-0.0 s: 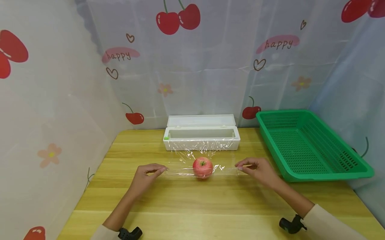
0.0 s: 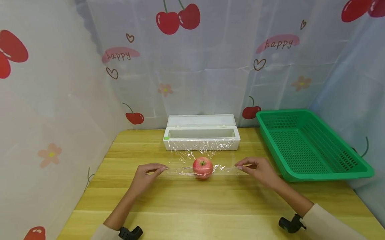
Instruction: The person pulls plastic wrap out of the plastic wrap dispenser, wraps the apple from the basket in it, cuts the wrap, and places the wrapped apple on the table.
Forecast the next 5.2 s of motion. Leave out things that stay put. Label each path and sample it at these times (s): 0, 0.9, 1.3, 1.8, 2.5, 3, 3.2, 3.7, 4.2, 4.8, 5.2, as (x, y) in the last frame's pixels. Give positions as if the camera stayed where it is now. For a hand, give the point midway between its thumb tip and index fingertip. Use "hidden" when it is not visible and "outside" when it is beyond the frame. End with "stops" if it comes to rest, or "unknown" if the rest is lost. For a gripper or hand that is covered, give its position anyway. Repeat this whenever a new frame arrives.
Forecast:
left hand: (167, 169) (170, 160) (171, 160) (170, 160) (181, 161) (199, 168) (202, 170) (203, 168) (203, 167) stops
right hand: (239, 167) (236, 161) (236, 162) (235, 162) (236, 162) (236, 162) (237, 162) (236, 151) (213, 166) (207, 168) (208, 167)

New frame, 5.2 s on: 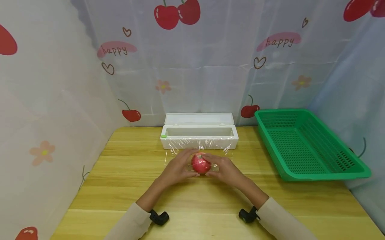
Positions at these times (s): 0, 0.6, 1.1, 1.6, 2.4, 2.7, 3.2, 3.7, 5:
red apple: (202, 163) (202, 162) (201, 161) (201, 160) (201, 156) (201, 155) (201, 155) (202, 155) (202, 160)
left hand: (201, 163) (201, 163) (201, 162) (200, 161) (200, 157) (199, 157) (200, 156) (199, 153) (203, 163)
right hand: (206, 166) (206, 163) (205, 163) (205, 161) (205, 155) stops

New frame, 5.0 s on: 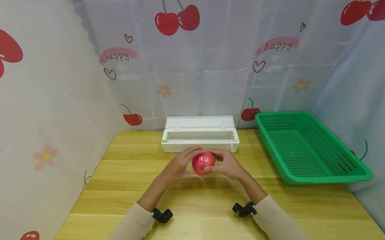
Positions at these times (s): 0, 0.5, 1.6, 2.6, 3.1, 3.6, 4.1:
left hand: (204, 166) (205, 166) (204, 166) (203, 162) (202, 162) (202, 160) (200, 158)
right hand: (205, 161) (206, 161) (210, 152) (204, 160) stops

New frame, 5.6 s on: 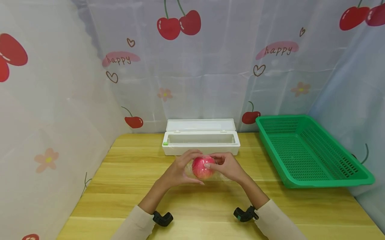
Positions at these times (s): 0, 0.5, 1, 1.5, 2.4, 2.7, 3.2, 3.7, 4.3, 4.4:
left hand: (204, 171) (204, 169) (205, 171) (203, 167) (202, 165) (202, 164) (203, 163) (202, 165) (203, 168) (204, 168)

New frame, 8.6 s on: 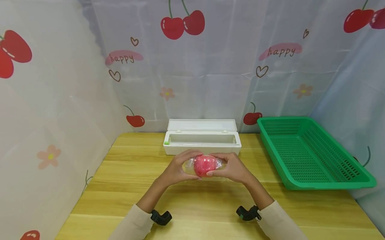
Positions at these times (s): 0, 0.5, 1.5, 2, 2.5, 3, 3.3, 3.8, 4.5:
left hand: (204, 167) (201, 166) (200, 162) (202, 161) (201, 159) (202, 165) stops

